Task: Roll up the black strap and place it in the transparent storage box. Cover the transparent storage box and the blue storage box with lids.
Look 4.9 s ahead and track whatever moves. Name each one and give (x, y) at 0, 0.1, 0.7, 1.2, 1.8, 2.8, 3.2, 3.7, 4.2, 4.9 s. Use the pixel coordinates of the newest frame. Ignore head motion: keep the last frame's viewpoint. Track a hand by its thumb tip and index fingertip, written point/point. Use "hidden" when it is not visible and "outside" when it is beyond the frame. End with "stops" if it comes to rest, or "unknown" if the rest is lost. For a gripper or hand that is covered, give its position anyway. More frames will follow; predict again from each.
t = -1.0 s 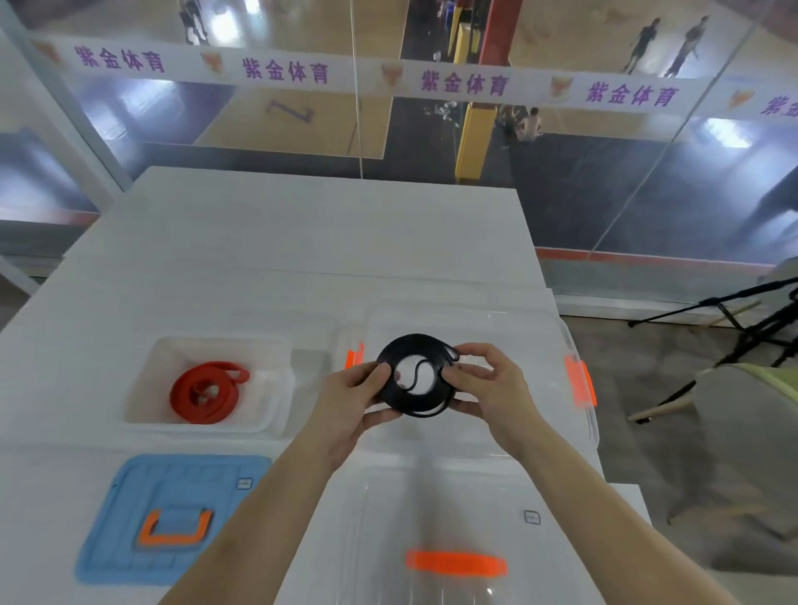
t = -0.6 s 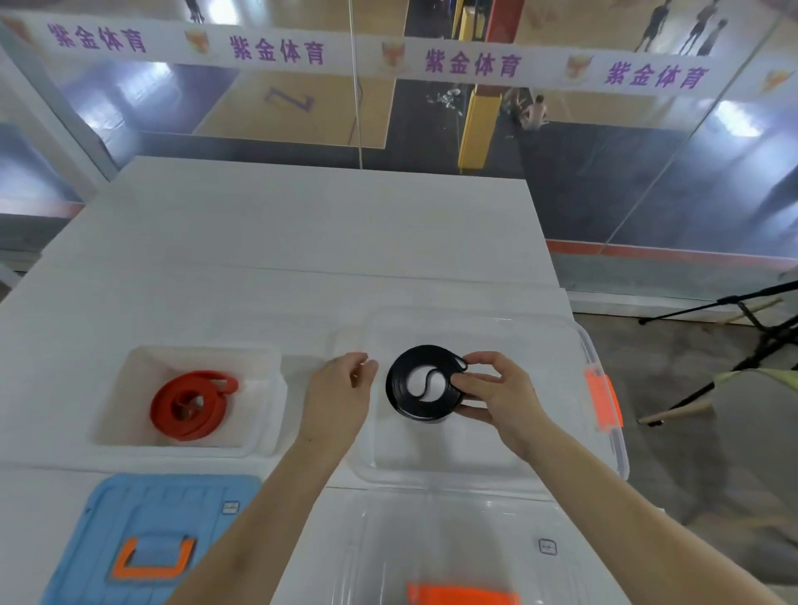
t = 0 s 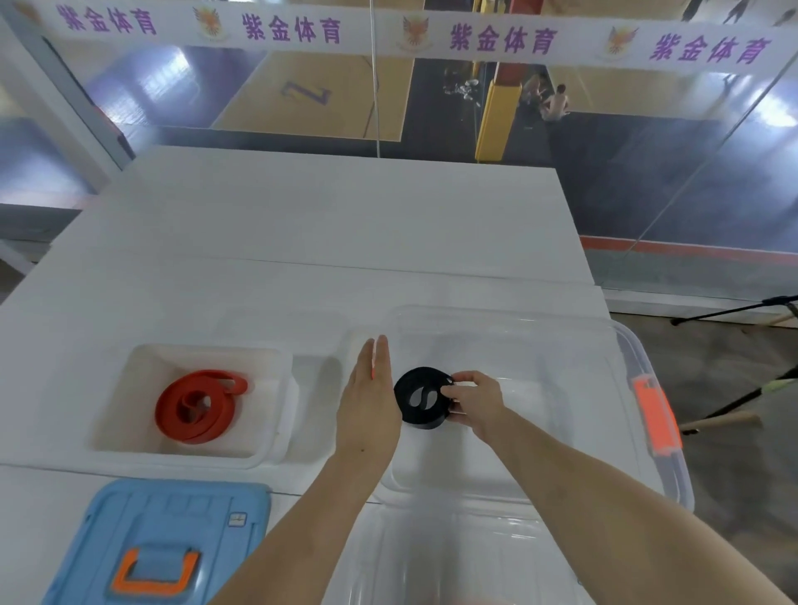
transparent lid with orange handle: (461, 568) (461, 568) (461, 568) (461, 568) (461, 568) outside outside (518, 469) (499, 387) (496, 389)
left hand: (373, 394)/(372, 332) (373, 394)/(374, 333) (370, 396)/(378, 331) (400, 386)/(380, 339) outside/(385, 581) outside outside (436, 561)/(383, 489) (434, 412)/(391, 371) (438, 412)/(386, 373)
right hand: (444, 396)/(449, 383) (445, 396)/(449, 382) (447, 389)/(454, 374) (460, 394)/(458, 377) outside outside outside outside/(715, 579) (623, 447)/(640, 411) (608, 446)/(628, 398)

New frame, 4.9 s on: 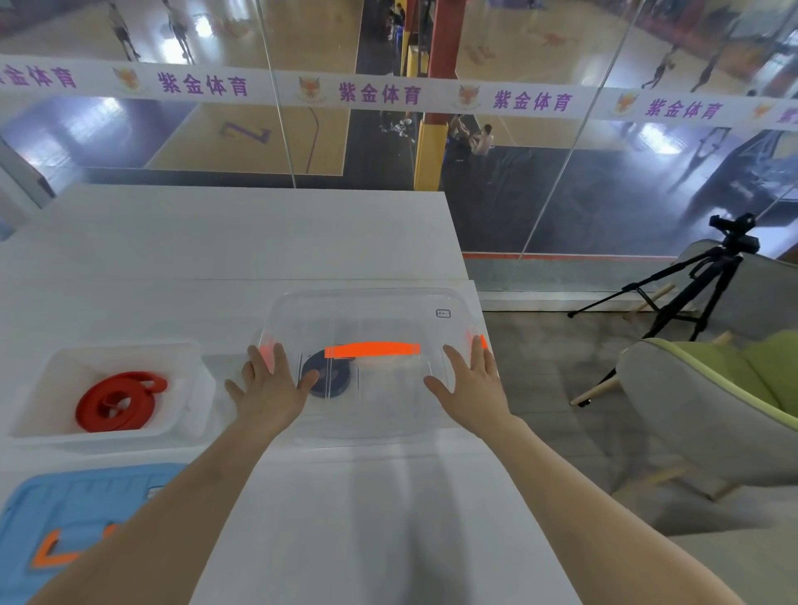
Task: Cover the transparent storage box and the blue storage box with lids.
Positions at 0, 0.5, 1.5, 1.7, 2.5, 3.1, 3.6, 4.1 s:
blue lid with orange handle: (75, 534) (75, 534) (75, 534) (75, 534) (51, 547) (77, 403) (108, 389) (96, 390)
left hand: (312, 369)/(274, 346) (312, 375)/(284, 348) outside outside outside outside/(1, 387) (60, 417)/(42, 387) (47, 417)/(35, 388)
right hand: (429, 375)/(449, 344) (422, 377)/(436, 349) (57, 574)/(83, 531) (57, 569)/(90, 524) (88, 540)/(118, 520) (119, 410)/(134, 396) (124, 414)/(158, 387) (108, 418)/(149, 389)

